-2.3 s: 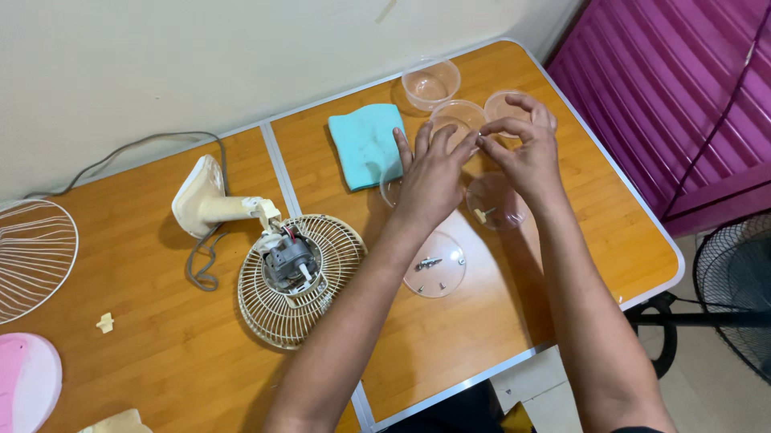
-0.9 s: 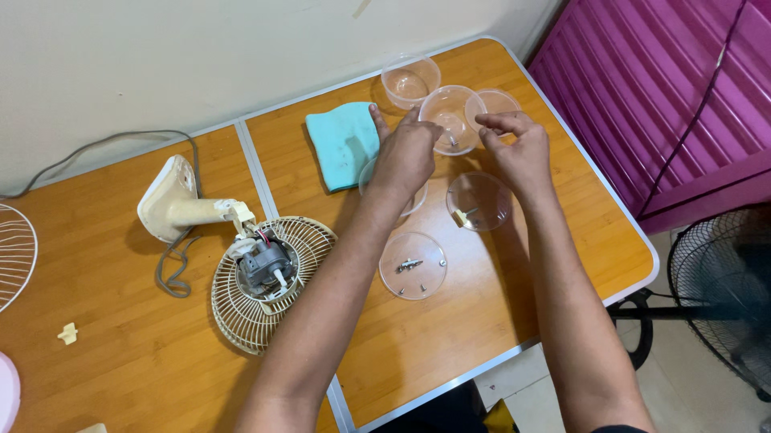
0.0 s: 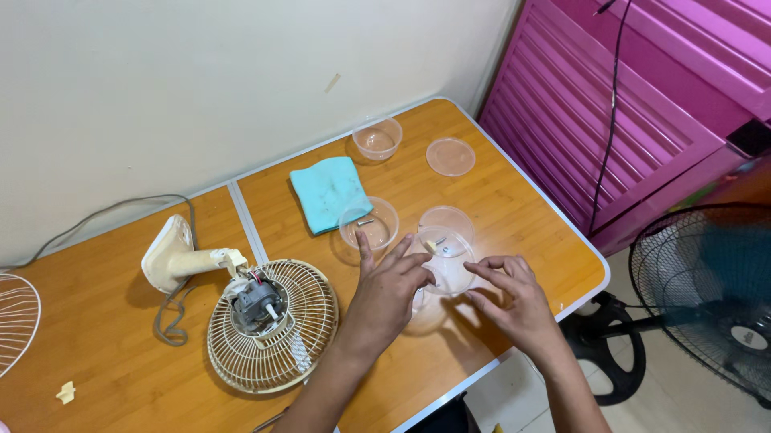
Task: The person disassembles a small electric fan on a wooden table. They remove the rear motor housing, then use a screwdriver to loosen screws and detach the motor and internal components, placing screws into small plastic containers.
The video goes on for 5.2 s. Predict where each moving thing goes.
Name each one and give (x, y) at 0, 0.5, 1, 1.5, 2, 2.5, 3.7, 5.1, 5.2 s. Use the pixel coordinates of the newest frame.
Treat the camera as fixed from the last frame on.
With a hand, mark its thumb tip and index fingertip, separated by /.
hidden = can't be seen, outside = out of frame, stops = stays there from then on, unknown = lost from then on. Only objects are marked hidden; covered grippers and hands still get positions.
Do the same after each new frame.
clear round plastic container: (441, 263) (445, 308) (456, 313) (460, 313) stops
purple-handled screwdriver: (270, 421) (270, 421) (270, 421) (270, 421) (270, 421) (286, 408) (315, 340) (306, 335) (305, 335)
left hand: (415, 282)/(429, 282) (419, 336)/(433, 329) (434, 357)/(449, 338) (433, 355)/(451, 332) (391, 385)/(409, 356) (300, 422)/(299, 394) (333, 380)/(337, 337) (323, 371)/(329, 334) (323, 371)/(329, 334)
right hand: (469, 299)/(467, 266) (471, 342)/(475, 310) (483, 344)/(488, 312) (490, 342)/(489, 310) (474, 359)/(466, 338) (336, 407)/(328, 383) (353, 369)/(354, 346) (339, 367)/(339, 342) (338, 368)/(339, 340)

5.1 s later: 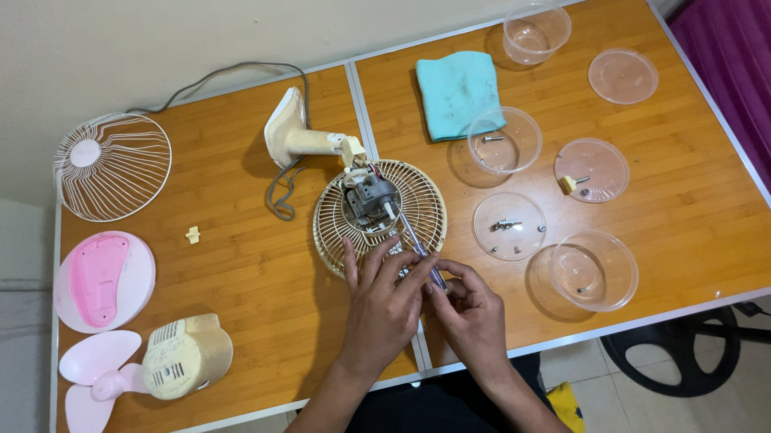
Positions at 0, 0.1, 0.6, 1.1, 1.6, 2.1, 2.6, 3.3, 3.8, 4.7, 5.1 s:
left hand: (422, 287)/(437, 253) (422, 287)/(437, 253) (418, 288)/(435, 254) (417, 287)/(435, 251) (412, 290)/(431, 249) (410, 293)/(429, 253) (408, 292)/(426, 249) (417, 268)/(428, 248) (421, 266)/(429, 245) stops

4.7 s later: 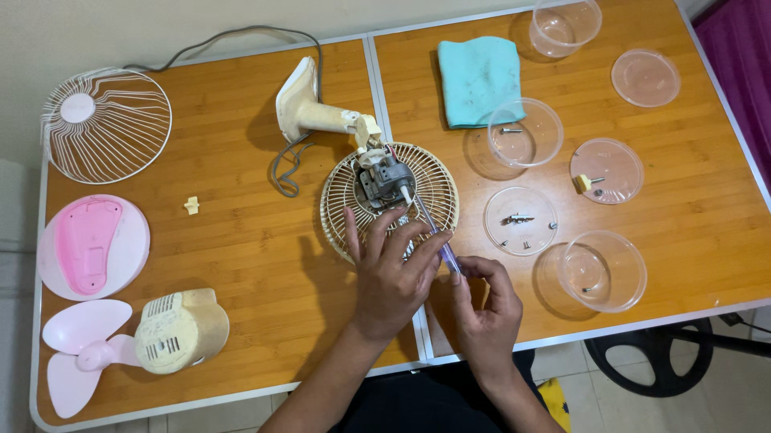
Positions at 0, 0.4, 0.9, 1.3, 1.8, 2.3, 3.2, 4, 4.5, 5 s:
purple-handled screwdriver: (438, 238) (440, 240) (438, 241) (437, 242) (437, 244) (438, 245) (442, 246) (448, 263) (389, 303) (380, 304)
left hand: (438, 254)/(447, 232) (440, 255)/(450, 238) (437, 257)/(449, 237) (435, 256)/(447, 236) (437, 253)/(446, 234) (435, 252)/(447, 237) (440, 252)/(448, 235) (440, 268)/(449, 251) (376, 312)/(375, 300) (371, 316)/(366, 304)
right hand: (455, 275)/(460, 260) (451, 285)/(466, 260) (448, 283)/(463, 258) (444, 285)/(452, 269) (443, 287)/(452, 270) (452, 283)/(455, 266) (450, 278)/(459, 262) (472, 290)/(480, 277) (426, 305)/(426, 286) (417, 306)/(417, 289)

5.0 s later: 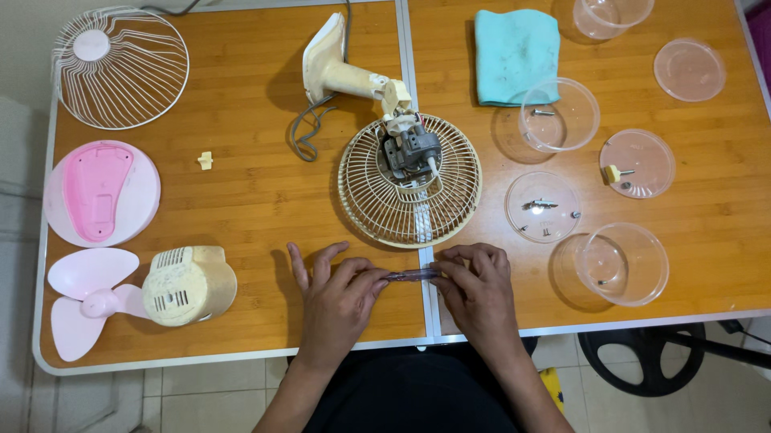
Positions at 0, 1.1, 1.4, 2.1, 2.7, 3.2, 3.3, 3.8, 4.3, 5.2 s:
purple-handled screwdriver: (400, 275) (416, 271) stops
small metal screw: hidden hidden hidden hidden (435, 169) (442, 189) (454, 199) (563, 264) (607, 274) (574, 261)
left hand: (387, 287)/(384, 274) (436, 218)/(420, 187) (442, 206)/(427, 175) (452, 207)/(435, 167) (450, 212)/(432, 171) (451, 237)/(452, 191) (463, 249)/(466, 202) (561, 311)/(593, 265) (617, 315)/(640, 270) (602, 293)/(618, 249)
right hand: (434, 281)/(436, 264) (461, 181)/(464, 169) (447, 169)/(453, 159) (443, 168)/(449, 160) (443, 170)/(449, 164) (457, 194)/(464, 180) (471, 208)/(479, 193) (589, 273)/(605, 267) (633, 284)/(648, 280) (665, 279)/(659, 274)

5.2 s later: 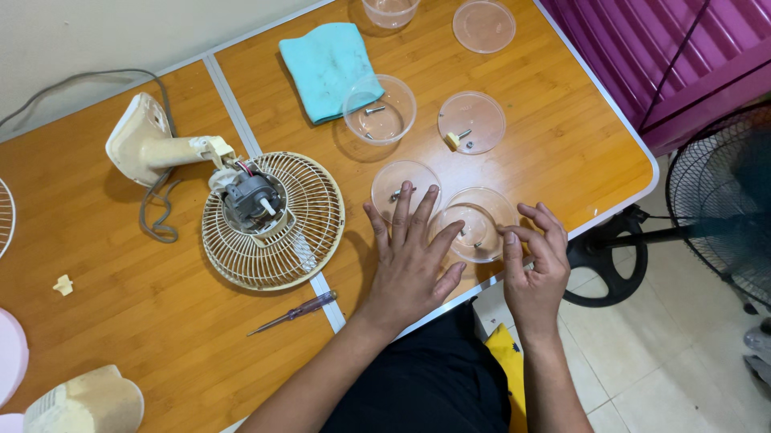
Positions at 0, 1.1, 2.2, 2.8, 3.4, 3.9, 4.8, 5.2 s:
grey gearbox cover: (260, 200) (260, 200) (258, 205) (266, 222) (258, 273) (278, 293) (122, 333) (94, 324)
left hand: (464, 267)/(460, 223) (255, 247)/(212, 211) (273, 257)/(235, 219) (279, 274)/(250, 236) (255, 302)/(233, 279) (265, 314)/(251, 295) (103, 372)/(86, 340) (81, 362)/(77, 330)
right hand: (507, 234)/(503, 231) (302, 211)/(276, 176) (275, 229)/(262, 194) (282, 237)/(268, 211) (267, 286)/(251, 257) (293, 308)/(284, 277) (144, 347)/(125, 317) (114, 335)/(90, 310)

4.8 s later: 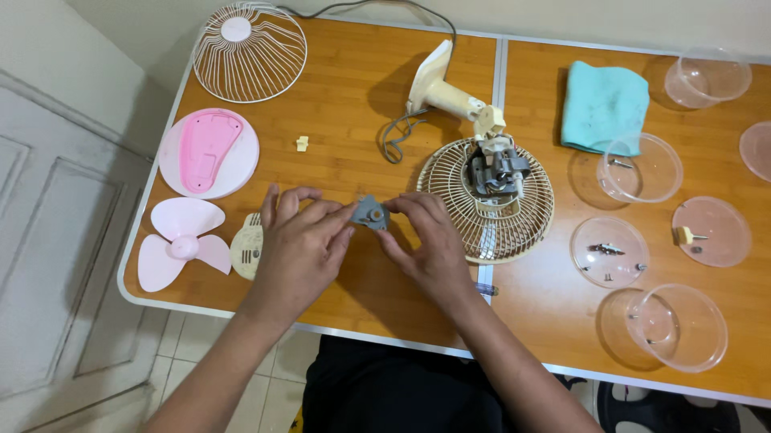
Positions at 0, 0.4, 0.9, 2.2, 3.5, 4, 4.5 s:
grey gearbox cover: (370, 214) (333, 193) (317, 197) (328, 194) stops
left hand: (351, 233)/(357, 204) (316, 215)/(322, 190) (296, 212)/(314, 195) (429, 240)/(442, 207) (519, 220)/(509, 177) (518, 223)/(513, 180) (513, 236)/(515, 197)
right hand: (380, 234)/(390, 205) (345, 210)/(347, 182) (329, 216)/(331, 184) (444, 241)/(448, 212) (517, 194)/(525, 195) (521, 199)/(527, 202) (522, 216)/(527, 215)

